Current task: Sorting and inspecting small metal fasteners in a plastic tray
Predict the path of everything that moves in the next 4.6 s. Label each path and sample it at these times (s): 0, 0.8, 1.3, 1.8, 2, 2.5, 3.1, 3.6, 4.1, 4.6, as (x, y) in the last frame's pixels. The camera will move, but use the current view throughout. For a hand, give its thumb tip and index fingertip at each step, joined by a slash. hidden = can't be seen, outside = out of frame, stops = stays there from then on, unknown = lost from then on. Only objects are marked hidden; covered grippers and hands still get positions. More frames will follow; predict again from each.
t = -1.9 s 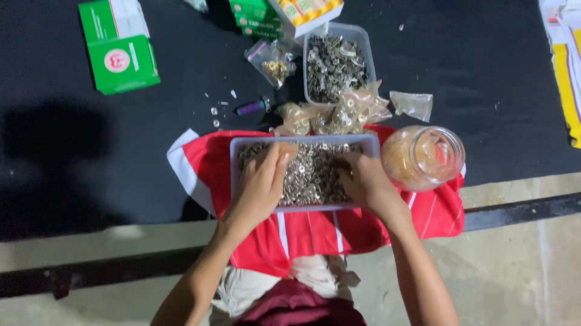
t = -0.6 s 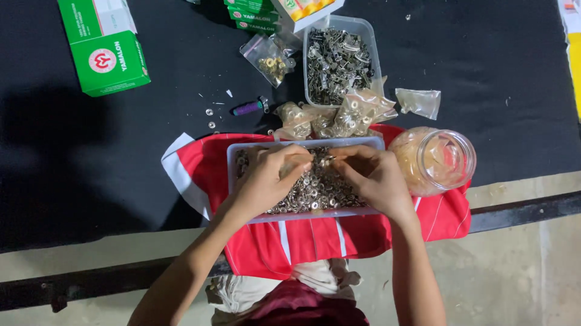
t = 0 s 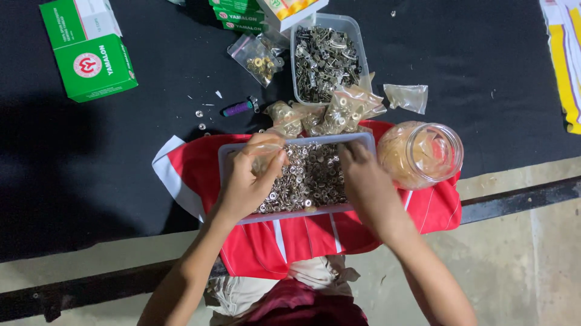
small clear plastic bag: (264, 157) (273, 156) (266, 153) (266, 152) (270, 158) (264, 159) (282, 177) (280, 180) (280, 176) (277, 171)
left hand: (284, 156)/(285, 145) (281, 162)/(283, 166) (284, 154)/(286, 168) (281, 157)/(286, 154) (292, 160)/(294, 151) (291, 165)/(294, 154) (300, 178)/(305, 162) (300, 183)/(302, 175) (298, 181)/(299, 170) (294, 168)/(297, 162)
right hand: (349, 170)/(336, 149) (311, 163)/(302, 161) (288, 190)/(299, 161) (293, 182)/(298, 162) (301, 179)/(299, 162) (302, 186)/(297, 158) (293, 174)/(298, 168) (299, 182)/(294, 178) (297, 179)/(293, 176) (292, 182)/(294, 152)

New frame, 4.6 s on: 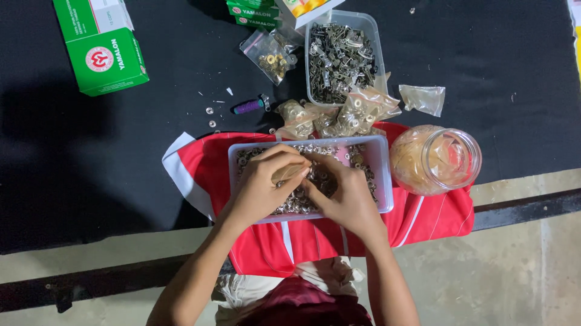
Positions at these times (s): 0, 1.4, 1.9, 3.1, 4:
right hand: (303, 185)/(305, 154) (314, 175)/(312, 158) (312, 178)/(309, 163) (312, 177)/(313, 167) (315, 178)/(318, 171)

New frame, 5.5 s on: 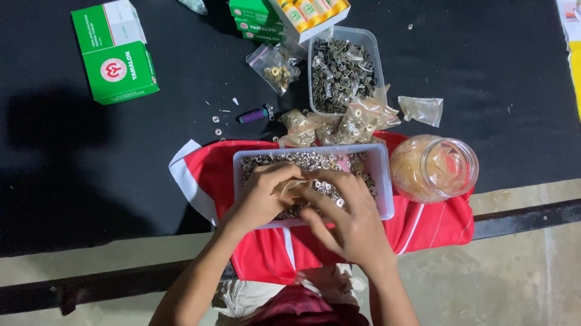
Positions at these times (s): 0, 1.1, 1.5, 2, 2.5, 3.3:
small clear plastic bag: (290, 188) (253, 163) (270, 159) (282, 168) (289, 172) (287, 168)
left hand: (304, 193)/(300, 186) (264, 155)/(281, 154) (288, 157)/(297, 160) (302, 165)/(302, 161) (306, 184)/(304, 170) (307, 172)/(309, 170)
right hand: (303, 206)/(302, 198) (291, 209)/(292, 173) (292, 200)/(294, 175) (311, 184)/(304, 167) (323, 174)/(314, 164) (318, 177)/(316, 169)

